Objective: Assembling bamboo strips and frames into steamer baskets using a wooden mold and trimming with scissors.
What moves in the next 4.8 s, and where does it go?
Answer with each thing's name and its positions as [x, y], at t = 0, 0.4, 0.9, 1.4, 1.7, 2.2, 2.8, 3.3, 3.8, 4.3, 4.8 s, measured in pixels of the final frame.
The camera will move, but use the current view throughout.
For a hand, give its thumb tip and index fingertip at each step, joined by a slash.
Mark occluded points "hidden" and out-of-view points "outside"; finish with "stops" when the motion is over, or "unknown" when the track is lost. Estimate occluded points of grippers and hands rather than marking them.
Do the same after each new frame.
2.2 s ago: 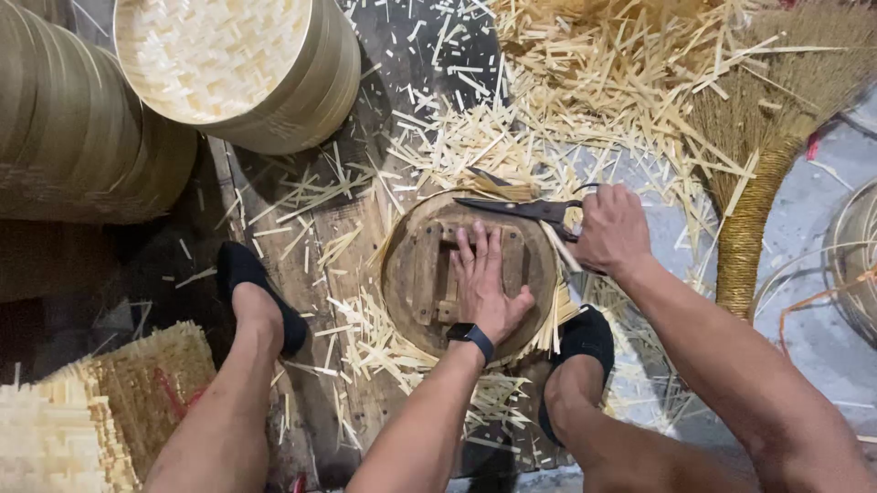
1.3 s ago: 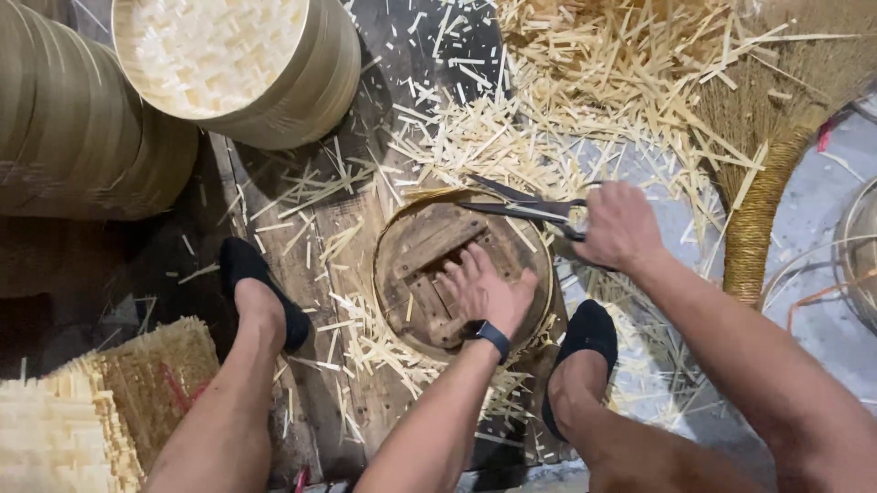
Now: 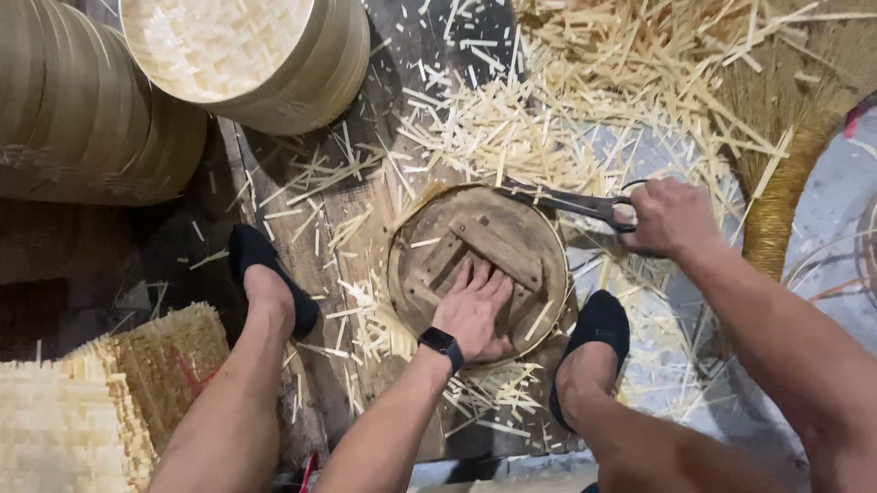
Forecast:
large black scissors: [592, 207] [590, 199] [588, 203] [595, 202] [540, 202] [542, 202] [589, 212] [575, 217] [534, 206] [662, 174] [582, 212]
round wooden mold: [477, 273] [475, 270] [473, 272] [477, 275] [479, 282] [473, 279] [481, 280] [477, 287] stops
round woven bamboo basket: [477, 274] [475, 272] [473, 273] [477, 276] [479, 283] [473, 281] [481, 281] [477, 288] stops
left hand: [506, 342]/[507, 276] [497, 316]/[490, 254] [522, 301]/[478, 232] [506, 330]/[505, 250] [500, 337]/[512, 260] [531, 289]/[475, 248] [517, 326]/[499, 262] [477, 342]/[506, 282] [467, 360]/[507, 299] [531, 285]/[484, 238] [501, 355]/[535, 294]
right hand: [619, 223]/[642, 205] [632, 226]/[644, 199] [621, 209]/[640, 203] [635, 223]/[646, 210] [580, 212]/[594, 193] [583, 214]/[594, 193] [630, 228]/[634, 221] [611, 227]/[629, 223] [583, 213]/[599, 208] [657, 203]/[695, 209] [611, 237]/[628, 223]

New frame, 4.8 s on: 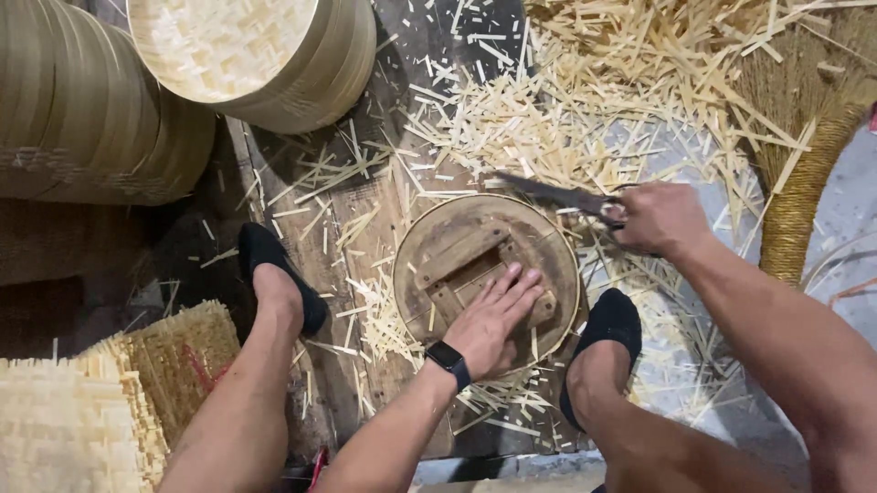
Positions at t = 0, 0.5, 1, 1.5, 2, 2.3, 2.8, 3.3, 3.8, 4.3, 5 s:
large black scissors: [586, 203] [650, 189] stops
round wooden mold: [485, 282] [495, 284] [490, 281] [486, 284] [488, 275] [492, 255] [485, 239] [472, 253] [525, 227] [550, 227] [501, 248]
round woven bamboo basket: [485, 283] [490, 286] [484, 286] [485, 287] [490, 275] [495, 254] [488, 239] [477, 251] [468, 200] [402, 205] [528, 216]
left hand: [504, 347]/[539, 285] [516, 186]/[515, 189] [532, 198]/[516, 193] [421, 230]/[409, 231] [404, 298]/[405, 303] [417, 297]/[419, 306] [458, 318]/[449, 325] [401, 296]/[411, 292] [448, 274]/[417, 218] [272, 255]/[299, 244] [494, 338]/[466, 290]
right hand: [616, 228]/[634, 214] [612, 245]/[631, 232] [567, 253]/[574, 255] [572, 287]/[579, 288] [570, 289]/[577, 286] [579, 270]/[580, 265] [572, 260]/[580, 263] [487, 317]/[492, 279] [554, 247]/[523, 241] [577, 257]/[541, 253] [611, 285]/[606, 279]

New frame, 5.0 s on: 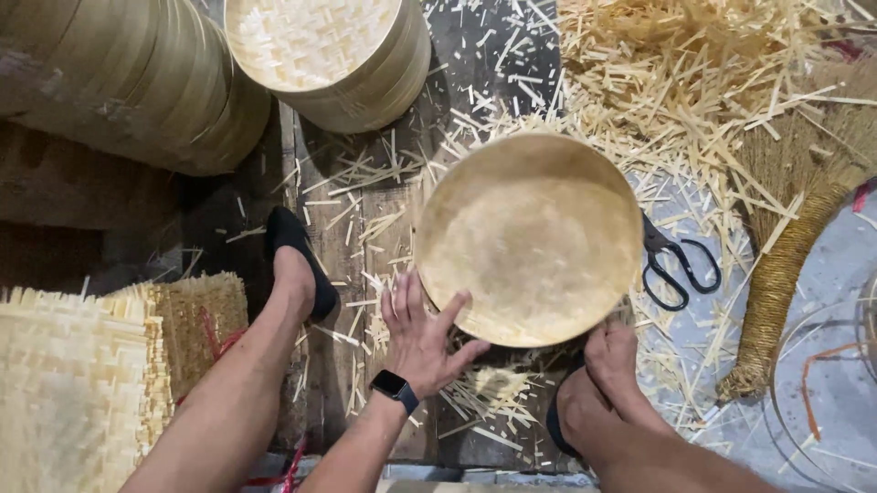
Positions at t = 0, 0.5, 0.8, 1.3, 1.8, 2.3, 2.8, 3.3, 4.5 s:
round woven bamboo basket: [528, 240] [520, 239] [468, 104] [302, 2] outside stops
square woven bamboo mat: [68, 400] [68, 400] [68, 400] [68, 400] [68, 400] [68, 400] [84, 401] [91, 392] [469, 241]
left hand: [484, 342]/[464, 294] [461, 332]/[491, 315] [399, 191]/[413, 192] [293, 93]/[312, 67] [268, 143]/[266, 87] [173, 373]/[107, 365] [156, 351]/[159, 343] [181, 363]/[131, 354] [392, 254]/[364, 248]
right hand: [597, 316]/[593, 311] [582, 305]/[581, 299] [591, 307]/[579, 318] [587, 311]/[580, 318] [583, 304]/[575, 311] [510, 314]/[511, 338] [533, 301]/[533, 316] [542, 295]/[540, 310] [549, 256]/[551, 251]

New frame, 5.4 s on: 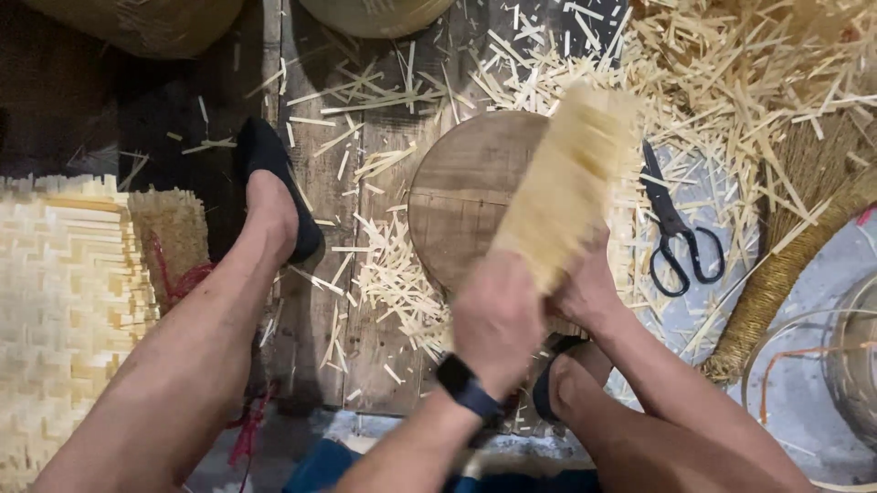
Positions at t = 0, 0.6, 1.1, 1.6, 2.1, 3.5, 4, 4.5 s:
square woven bamboo mat: [565, 199] [603, 239] [503, 210] [498, 217] [529, 195] stops
thin bamboo hoop: [822, 400] [822, 400] [822, 400] outside outside [644, 284] [610, 326] [552, 225]
left hand: [521, 286]/[522, 280] [560, 328]/[560, 324] [409, 220]/[392, 215] [402, 209]/[372, 195] [355, 188]/[348, 166] [436, 173]/[441, 220] [454, 181]/[444, 221] [415, 165]/[411, 169]
right hand: [520, 269]/[521, 221] [513, 273]/[513, 230] [505, 269]/[506, 224] [840, 374]/[866, 380] [777, 420]/[782, 410] outside/[857, 263] [804, 224]/[770, 277] [677, 210]/[682, 191]

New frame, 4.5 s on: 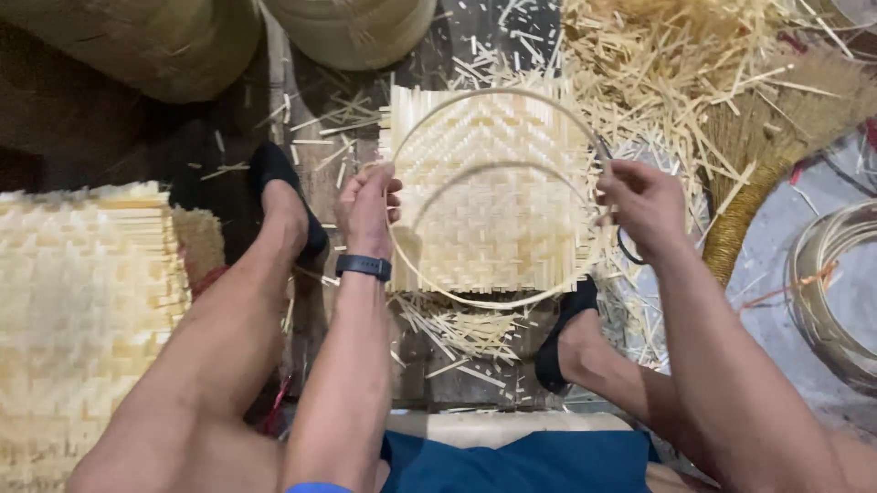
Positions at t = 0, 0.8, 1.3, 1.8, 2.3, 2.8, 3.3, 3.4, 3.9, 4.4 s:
square woven bamboo mat: [486, 189] [486, 189] [486, 189] [486, 189] [486, 189] [484, 188] [487, 203] [490, 205] [479, 208] [479, 208]
thin bamboo hoop: [499, 197] [489, 190] [485, 194] [486, 184] [484, 172] [485, 180] [488, 201] [490, 205] [478, 211] [478, 211]
left hand: [387, 169]/[385, 174] [402, 203]/[395, 197] [399, 205]/[390, 200] [419, 159]/[402, 140] [477, 103]/[475, 103] [477, 112]/[461, 133] [480, 111]/[468, 119] [455, 112]/[447, 113] [397, 163]/[375, 162] [359, 181]/[360, 197]
right hand: [601, 181]/[604, 168] [571, 190]/[576, 180] [570, 188]/[578, 183] [509, 204]/[534, 173] [461, 244]/[461, 210] [512, 105]/[512, 109] [539, 137]/[536, 164] [545, 139]/[534, 160] [579, 147]/[590, 146] [617, 198]/[618, 216]

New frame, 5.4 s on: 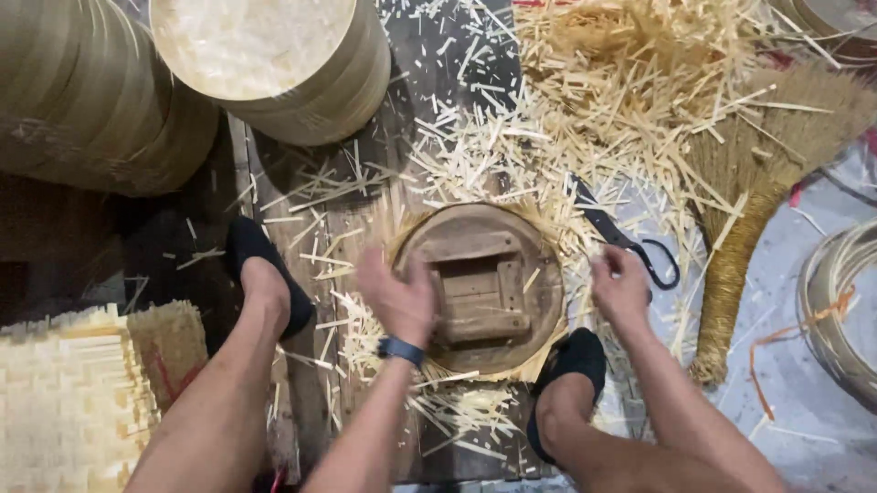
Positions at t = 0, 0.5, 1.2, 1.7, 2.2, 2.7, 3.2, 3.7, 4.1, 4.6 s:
large black scissors: [615, 237] [616, 251] [569, 245] [582, 248] [589, 242] [577, 243] [584, 255] [569, 250] [580, 247] [562, 236]
left hand: [422, 254]/[374, 249] [523, 300]/[430, 247] [530, 271]/[452, 226] [533, 300]/[474, 228] [526, 330]/[502, 242] [529, 309]/[456, 268] [538, 263]/[463, 256] [545, 279]/[471, 258] [550, 307]/[485, 261] [539, 331]/[495, 270]
right hand: [594, 259]/[598, 252] [621, 292]/[648, 267] [587, 268]/[618, 257] [606, 271]/[623, 267] [614, 266]/[632, 262] [603, 257]/[620, 253] [610, 269]/[626, 271] [581, 280]/[629, 268] [604, 259]/[623, 253] [584, 252]/[608, 241]

